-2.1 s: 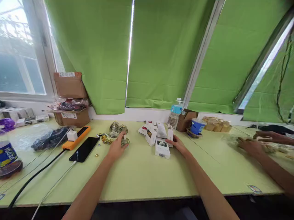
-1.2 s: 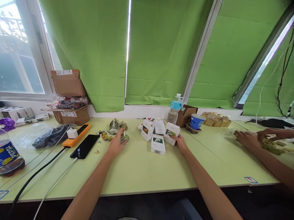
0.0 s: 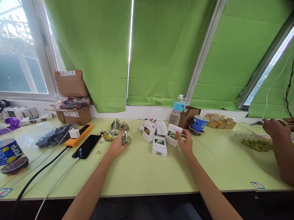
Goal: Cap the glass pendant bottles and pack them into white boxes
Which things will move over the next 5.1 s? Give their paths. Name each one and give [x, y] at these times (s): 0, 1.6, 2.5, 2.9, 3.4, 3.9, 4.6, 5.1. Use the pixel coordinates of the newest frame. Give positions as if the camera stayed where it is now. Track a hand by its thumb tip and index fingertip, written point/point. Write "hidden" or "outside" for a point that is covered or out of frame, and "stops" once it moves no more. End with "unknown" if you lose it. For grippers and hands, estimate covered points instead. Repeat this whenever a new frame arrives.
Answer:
white box with green picture: [173, 135] [172, 135] [134, 140] [135, 140] [134, 141] stops
round glass pendant bottle: [126, 140] hidden [123, 138] [122, 139] [123, 139] [123, 137] [123, 135] [120, 127]
right hand: [178, 133]/[179, 130] [173, 134]/[175, 133] [146, 132]/[139, 133] [145, 132]/[140, 131] [144, 132]/[139, 134] [138, 142]/[138, 135] [139, 143]/[138, 135] [138, 144]/[139, 136]

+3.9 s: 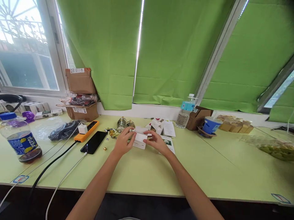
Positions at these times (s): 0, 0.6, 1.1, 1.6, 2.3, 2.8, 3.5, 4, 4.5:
round glass pendant bottle: [129, 135] [129, 133] [128, 125] [142, 127] [143, 128] [141, 127] [141, 130] [139, 134] hidden
left hand: [135, 136]/[138, 135] [131, 138]/[129, 128] [134, 127]/[130, 121] [146, 131]/[144, 128] [144, 136]/[145, 128] [145, 136]/[144, 125] [144, 145]/[137, 129] [145, 147]/[142, 139] [145, 147]/[142, 139]
right hand: [145, 141]/[144, 134] [146, 143]/[145, 134] [145, 144]/[146, 135] [145, 144]/[148, 133] [148, 139]/[149, 132] [144, 132]/[141, 124] [144, 137]/[138, 131] [144, 137]/[138, 135] [141, 133]/[138, 131]

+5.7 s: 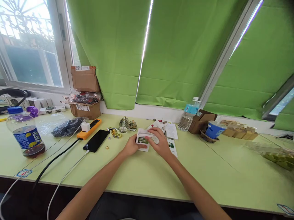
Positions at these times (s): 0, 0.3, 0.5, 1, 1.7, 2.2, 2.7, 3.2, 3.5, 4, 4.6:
left hand: [148, 147]/[145, 138] [144, 142]/[137, 131] [143, 141]/[142, 135] stops
right hand: [148, 138]/[147, 132] [149, 138]/[154, 130] [150, 141]/[151, 135] [150, 140]/[152, 139] [149, 143]/[149, 137] [149, 143]/[149, 136] [149, 142]/[148, 136] [149, 142]/[148, 135] [149, 142]/[148, 135] [148, 143]/[147, 137] [147, 143]/[145, 134]

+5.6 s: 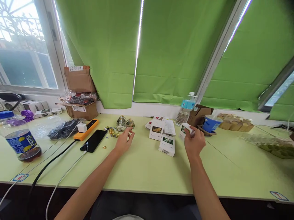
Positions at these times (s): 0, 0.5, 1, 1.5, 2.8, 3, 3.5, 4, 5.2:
round glass pendant bottle: [120, 128] [120, 128] [120, 128] [120, 128] hidden hidden [124, 130] [138, 138] [139, 140]
left hand: [134, 134]/[134, 129] [133, 136]/[135, 132] [133, 136]/[135, 133] [131, 135]/[132, 131] [127, 129]/[118, 122] [127, 129]/[119, 126] [129, 135]/[125, 128] [141, 143]/[141, 132] [112, 133]/[109, 133]
right hand: [187, 130]/[191, 127] [186, 135]/[190, 131] [184, 135]/[193, 130] [155, 137]/[152, 133] [143, 144]/[143, 145] [143, 144]/[143, 145] [143, 145]/[142, 145] [144, 143]/[144, 134] [141, 144]/[141, 137]

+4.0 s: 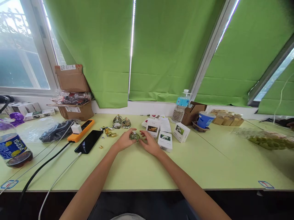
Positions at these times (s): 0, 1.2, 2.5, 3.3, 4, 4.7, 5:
left hand: [137, 141]/[137, 130] [108, 133]/[104, 133] [138, 132]/[137, 131] [137, 132]/[137, 131] [138, 132]/[138, 132] [136, 130]/[136, 130] [135, 129]/[136, 130]

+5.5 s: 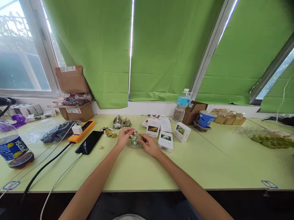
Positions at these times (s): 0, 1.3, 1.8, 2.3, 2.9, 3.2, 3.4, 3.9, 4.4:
small gold bottle cap: hidden hidden hidden hidden hidden hidden hidden [119, 121] [129, 128]
left hand: [135, 130]/[135, 131] [137, 134]/[139, 134] [138, 136]/[138, 133] [130, 129]/[128, 123] [106, 131]/[104, 124] [106, 131]/[104, 128] [106, 131]/[104, 130] [120, 122]/[120, 120] [129, 128]/[133, 125]

